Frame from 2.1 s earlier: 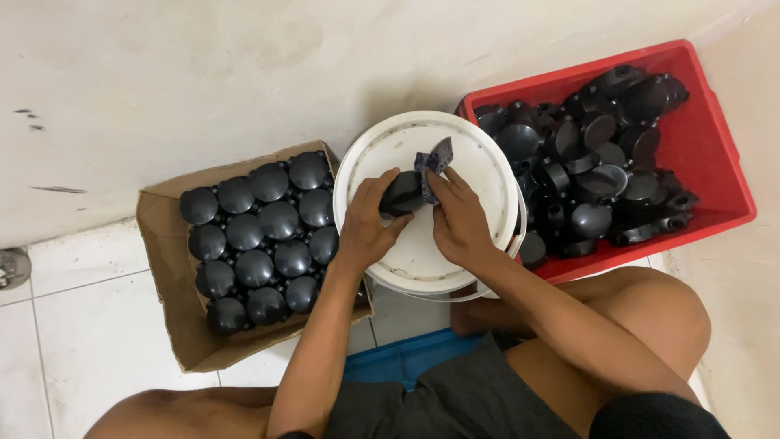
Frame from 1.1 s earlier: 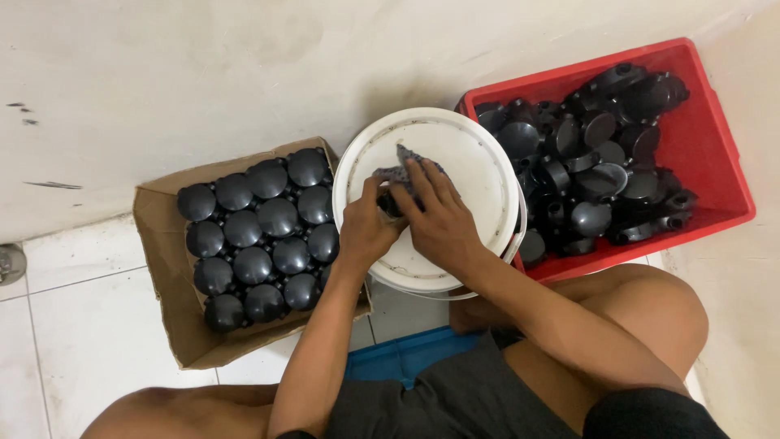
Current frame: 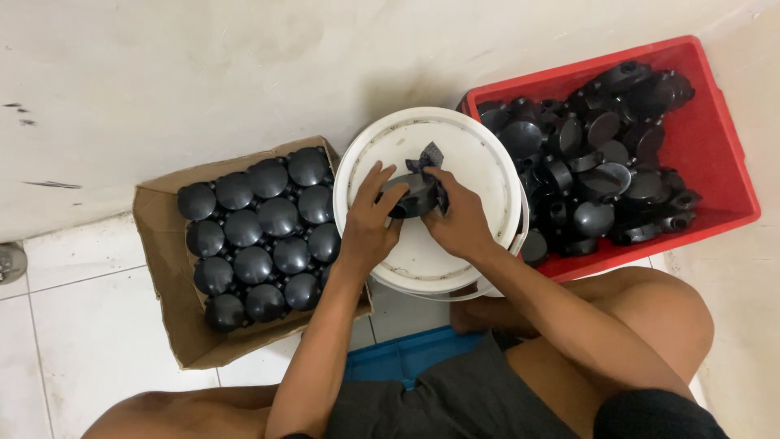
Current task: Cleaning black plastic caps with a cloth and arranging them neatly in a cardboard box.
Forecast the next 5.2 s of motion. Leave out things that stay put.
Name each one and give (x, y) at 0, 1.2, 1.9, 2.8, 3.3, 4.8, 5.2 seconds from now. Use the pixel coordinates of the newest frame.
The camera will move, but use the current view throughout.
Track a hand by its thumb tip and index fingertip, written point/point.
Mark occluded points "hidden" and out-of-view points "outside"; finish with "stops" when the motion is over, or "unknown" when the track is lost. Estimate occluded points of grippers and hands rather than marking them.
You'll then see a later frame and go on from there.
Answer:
round black plastic cap: (409, 195) (395, 200) (409, 188) (404, 198) (413, 191) (270, 262) (275, 266)
dark blue-grey patterned cloth: (428, 168) (412, 171) (428, 199) (419, 160) (450, 166) (449, 178) (449, 178)
left hand: (404, 204)/(408, 185) (409, 223)/(368, 157) (402, 217)/(370, 156) (408, 227)/(378, 157) (410, 228)/(385, 156) (253, 267)/(245, 259) (265, 271)/(251, 266)
right hand: (428, 208)/(424, 166) (385, 225)/(388, 185) (391, 247)/(391, 219) (413, 201)/(413, 173) (443, 189)/(441, 184) (282, 279)/(294, 270) (263, 291)/(295, 279)

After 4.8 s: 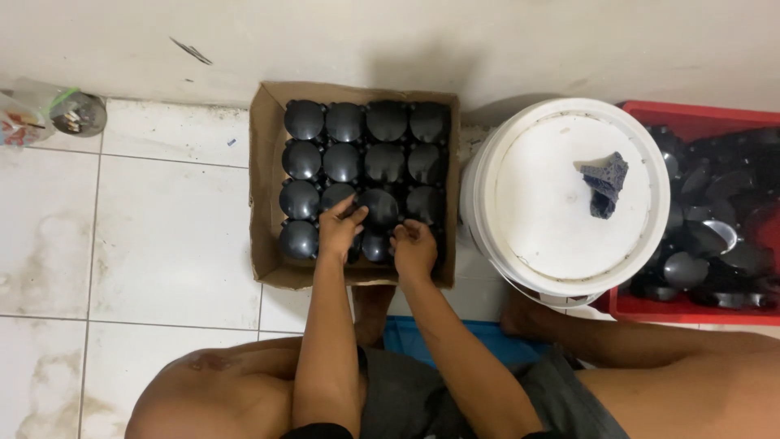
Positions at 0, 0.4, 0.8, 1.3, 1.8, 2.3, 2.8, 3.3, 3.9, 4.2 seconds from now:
round black plastic cap: (378, 207) (379, 213) (381, 209) (382, 208) (383, 207) (383, 207) (398, 211) stops
left hand: (369, 207)/(357, 197) (372, 215)/(355, 205) (374, 212)/(360, 210) (366, 217)/(361, 208) (365, 215)/(361, 202) (365, 213)/(360, 206) (395, 170)/(406, 178) (688, 169)/(672, 175) (771, 235)/(732, 223) (713, 234)/(670, 223)
right hand: (398, 228)/(406, 223) (380, 234)/(401, 232) (380, 233)/(395, 229) (380, 232)/(392, 227) (379, 235)/(394, 221) (385, 235)/(394, 219) (441, 203)/(434, 217) (711, 138)/(709, 152) outside/(779, 240) (708, 249)/(696, 240)

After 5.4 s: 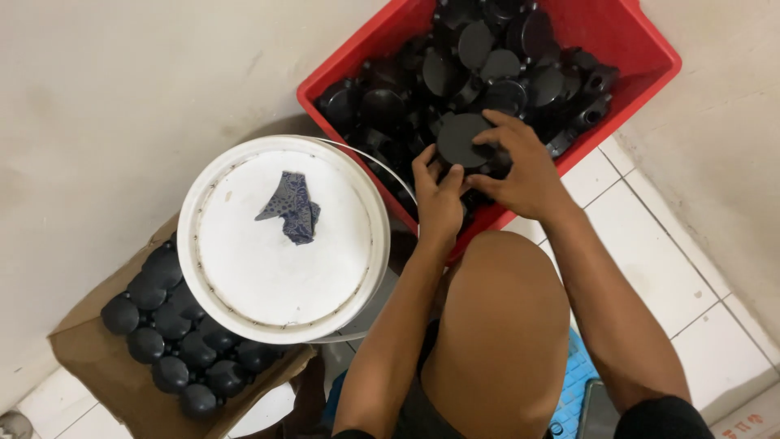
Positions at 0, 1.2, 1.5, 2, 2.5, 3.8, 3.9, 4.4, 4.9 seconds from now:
round black plastic cap: (464, 140) (208, 265) (226, 281) (228, 278) (226, 286) stops
dark blue-grey patterned cloth: (291, 206) (291, 206) (291, 206) (291, 202) (253, 260) (282, 256) (274, 256) (273, 262) (257, 252)
left hand: (457, 164)/(435, 143) (190, 280)/(184, 273) (204, 290)/(197, 276) (261, 307)/(198, 261) (233, 304)/(170, 262) (248, 302)/(170, 260) (257, 300)/(172, 258) (243, 298)/(163, 263) (249, 299)/(170, 262)
right hand: (470, 180)/(479, 141) (231, 256)/(230, 236) (261, 255)/(275, 243) (267, 202)/(259, 192) (254, 332)/(254, 316) (271, 329)/(244, 284) (259, 315)/(238, 267) (267, 340)/(238, 294) (242, 340)/(212, 289)

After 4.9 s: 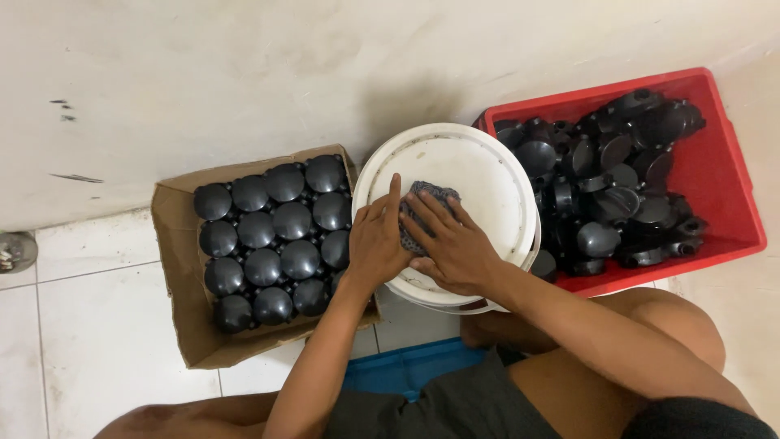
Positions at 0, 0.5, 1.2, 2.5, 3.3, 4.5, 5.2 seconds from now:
left hand: (415, 240)/(395, 177) (425, 248)/(398, 177) (422, 245)/(398, 174) (415, 238)/(399, 176) (426, 232)/(397, 169) (434, 237)/(388, 169) (431, 238)/(398, 170)
right hand: (407, 268)/(401, 216) (424, 228)/(428, 185) (431, 242)/(424, 203) (424, 231)/(409, 214) (439, 239)/(427, 225) (424, 226)/(437, 191) (431, 272)/(429, 228)

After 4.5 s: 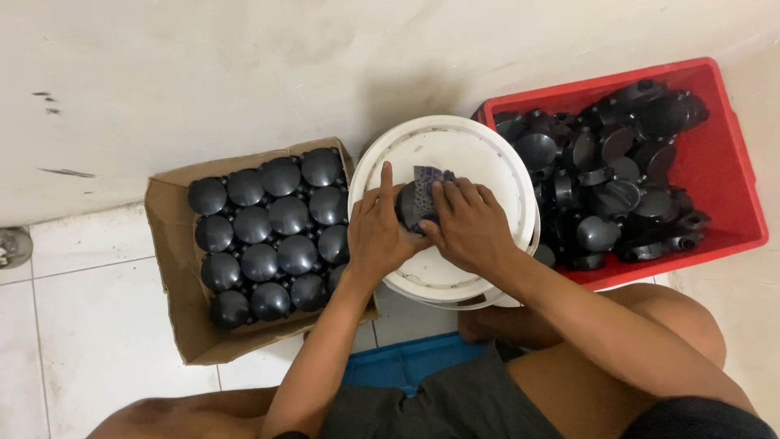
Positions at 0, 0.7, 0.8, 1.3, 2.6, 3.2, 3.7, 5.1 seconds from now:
round black plastic cap: (416, 206) (420, 204) (421, 205) (423, 207) (421, 201) (437, 196) (432, 199) (432, 206)
dark blue-grey patterned cloth: (428, 191) (439, 210) (436, 197) (441, 191) (422, 183) (460, 192) (470, 223) (451, 197)
left hand: (431, 234)/(384, 164) (428, 235)/(394, 166) (427, 244)/(399, 166) (432, 247)/(404, 170) (435, 227)/(427, 208) (442, 228)/(428, 202) (441, 233)/(425, 181) (439, 232)/(420, 183)
right hand: (421, 223)/(434, 187) (427, 269)/(426, 225) (423, 252)/(429, 203) (442, 203)/(455, 200) (423, 187)/(416, 181) (466, 200)/(460, 211) (467, 193)/(459, 201) (453, 206)/(452, 225)

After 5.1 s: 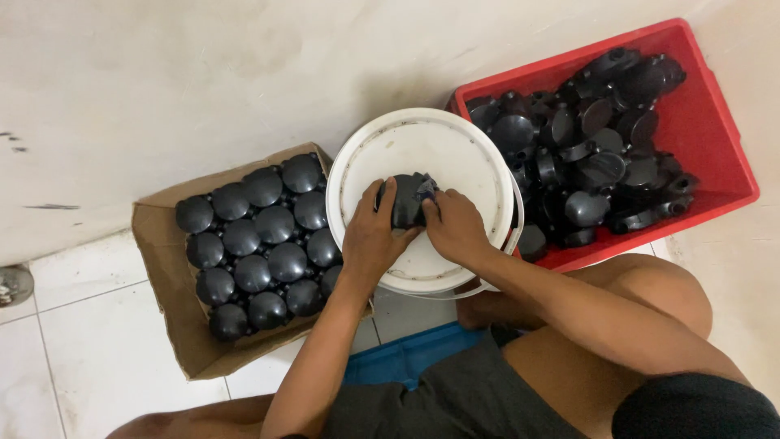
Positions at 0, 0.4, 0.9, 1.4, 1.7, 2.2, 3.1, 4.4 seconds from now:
round black plastic cap: (407, 201) (398, 197) (390, 192) (403, 189) (403, 189) (405, 186) (403, 182) (396, 181)
dark blue-grey patterned cloth: (425, 190) (434, 199) (426, 202) (435, 191) (436, 176) (397, 201) (406, 188) (431, 200)
left hand: (418, 226)/(392, 179) (421, 217)/(378, 180) (408, 212)/(369, 170) (408, 231)/(389, 171) (398, 215)/(385, 182) (400, 217)/(387, 199) (401, 214)/(388, 205) (398, 202)/(379, 183)
right hand: (428, 198)/(431, 217) (436, 207)/(441, 218) (425, 222)/(415, 208) (424, 190)/(429, 193) (435, 198)/(422, 180) (414, 209)/(387, 203) (429, 210)/(397, 183) (444, 196)/(425, 190)

